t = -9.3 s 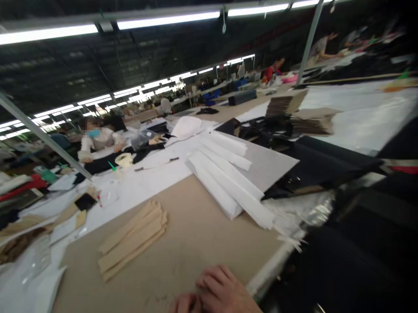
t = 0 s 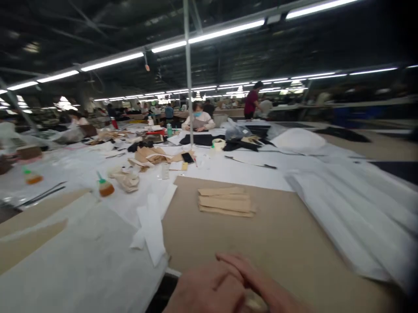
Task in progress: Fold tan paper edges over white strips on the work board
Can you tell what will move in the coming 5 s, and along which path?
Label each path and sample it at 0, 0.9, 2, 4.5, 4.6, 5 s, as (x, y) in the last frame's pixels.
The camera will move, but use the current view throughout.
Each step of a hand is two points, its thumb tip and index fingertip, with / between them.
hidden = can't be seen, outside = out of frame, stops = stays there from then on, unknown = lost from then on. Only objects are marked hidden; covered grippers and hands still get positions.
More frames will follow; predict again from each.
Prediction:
white strip: (155, 222) (155, 222) (150, 229) (239, 277) stops
left hand: (237, 298)/(243, 305) (207, 258)/(194, 240) (146, 235)/(145, 240) unknown
right hand: (246, 312)/(226, 261) (249, 296)/(242, 285) (183, 261)/(172, 253) (293, 287)/(300, 290) (289, 287)/(297, 289) (288, 289)/(294, 288)

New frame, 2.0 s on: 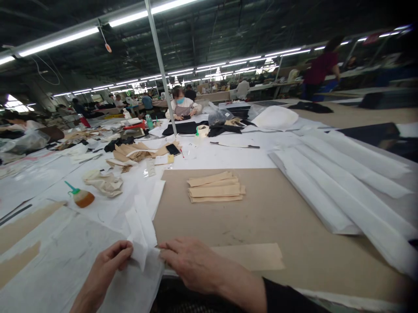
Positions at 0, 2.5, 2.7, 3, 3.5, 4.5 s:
white strip: (139, 235) (235, 262) (233, 261) (233, 261) (230, 261) (236, 262)
right hand: (176, 266)/(163, 260) (285, 260)/(291, 261) (281, 260)/(288, 260) (279, 262)/(285, 259) (280, 261)/(286, 260) (276, 254)/(285, 262)

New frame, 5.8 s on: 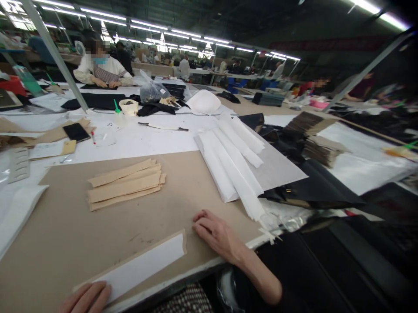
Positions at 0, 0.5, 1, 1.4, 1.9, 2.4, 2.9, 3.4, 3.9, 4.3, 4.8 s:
tan paper strip: hidden (132, 271) (129, 270) (138, 269) (139, 263) (139, 263) (138, 265) (136, 265) stops
white strip: hidden (133, 272) (130, 272) (139, 270) (139, 264) (139, 265) (137, 267) stops
right hand: (196, 227)/(195, 235) (135, 299)/(140, 267) (162, 277)/(164, 256) (209, 255)/(196, 252) (206, 270)/(184, 259) (208, 271)/(188, 263) (206, 272)/(185, 264) (193, 275)/(183, 263) (204, 277)/(185, 271) (202, 278)/(184, 269) (200, 269)/(184, 259)

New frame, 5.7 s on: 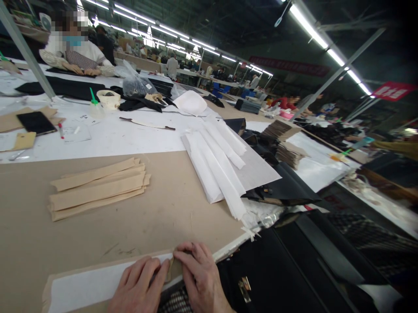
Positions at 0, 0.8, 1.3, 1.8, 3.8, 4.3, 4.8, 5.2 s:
tan paper strip: (110, 280) (109, 281) (109, 281) (109, 282) (122, 266) (113, 281) (118, 273) (119, 270)
white strip: (110, 282) (109, 282) (109, 283) (110, 284) (123, 268) (113, 282) (119, 272) (120, 269)
left hand: (154, 278)/(167, 263) (154, 280)/(167, 262) (155, 281)/(167, 262) (155, 279)/(166, 262) (86, 303)/(86, 283) outside/(67, 282) outside/(37, 291) outside
right hand: (190, 262)/(173, 255) (188, 257)/(172, 252) (184, 263)/(172, 254) (191, 271)/(173, 263) unknown

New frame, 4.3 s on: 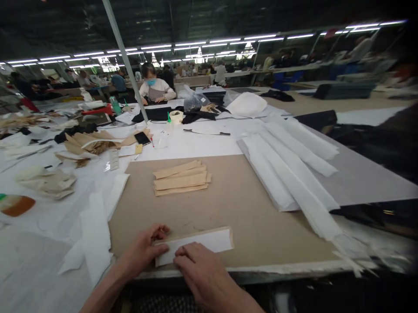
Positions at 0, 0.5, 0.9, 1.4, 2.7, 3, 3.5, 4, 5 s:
left hand: (167, 247)/(168, 233) (153, 251)/(156, 232) (156, 256)/(152, 251) (155, 271)/(158, 254) (151, 262)/(159, 247) (152, 263)/(161, 248) (154, 249)/(155, 240) (155, 251)/(159, 240) (153, 256)/(160, 244)
right hand: (184, 269)/(174, 266) (179, 259)/(170, 255) (175, 264)/(165, 259) (175, 264)/(167, 260) (174, 265)/(165, 254) (176, 265)/(165, 252) (168, 264)/(163, 245) stops

